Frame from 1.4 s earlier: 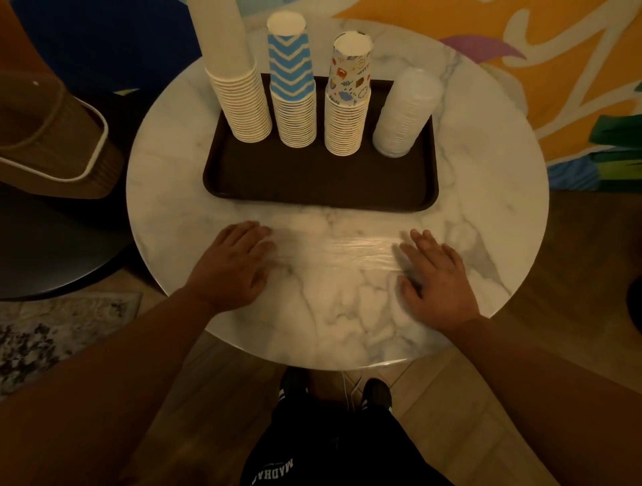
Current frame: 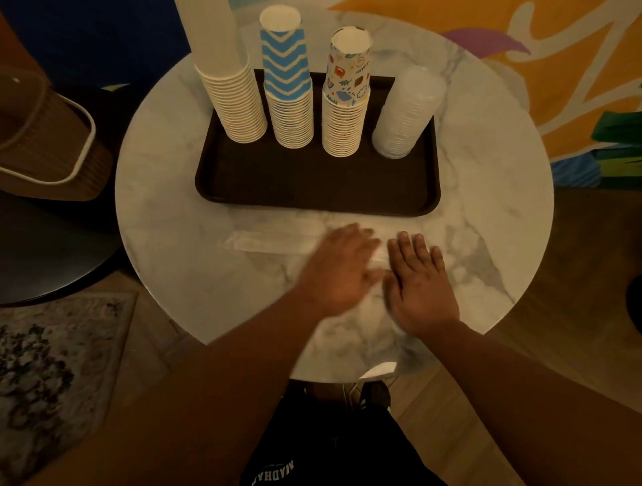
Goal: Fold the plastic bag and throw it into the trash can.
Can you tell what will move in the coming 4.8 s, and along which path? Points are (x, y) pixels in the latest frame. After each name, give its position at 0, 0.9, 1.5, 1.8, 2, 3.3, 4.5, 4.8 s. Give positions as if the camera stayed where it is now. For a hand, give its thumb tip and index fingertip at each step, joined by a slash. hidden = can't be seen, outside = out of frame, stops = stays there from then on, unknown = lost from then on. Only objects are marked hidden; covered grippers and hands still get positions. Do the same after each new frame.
clear plastic bag: (306, 246) (343, 259) (340, 187) (405, 91) outside hidden outside (632, 262)
left hand: (381, 266)/(374, 240) (333, 258)/(324, 242) (357, 198)/(354, 171) (453, 44)/(439, 42) outside unknown
right hand: (387, 270)/(393, 239) (389, 273)/(392, 237) (383, 152)/(365, 136) outside outside unknown

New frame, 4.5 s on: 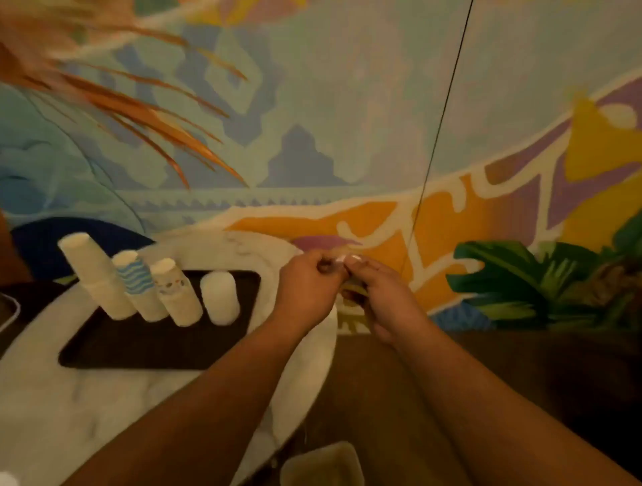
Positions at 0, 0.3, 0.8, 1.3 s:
clear plastic bag: (339, 265) (370, 400) (324, 478) (332, 481)
left hand: (349, 261)/(343, 266) (364, 393)/(361, 399) (321, 483)/(319, 480) (330, 483)/(324, 485)
right hand: (347, 258)/(333, 259) (379, 370)/(371, 371) (367, 454)/(363, 453) (354, 463)/(356, 462)

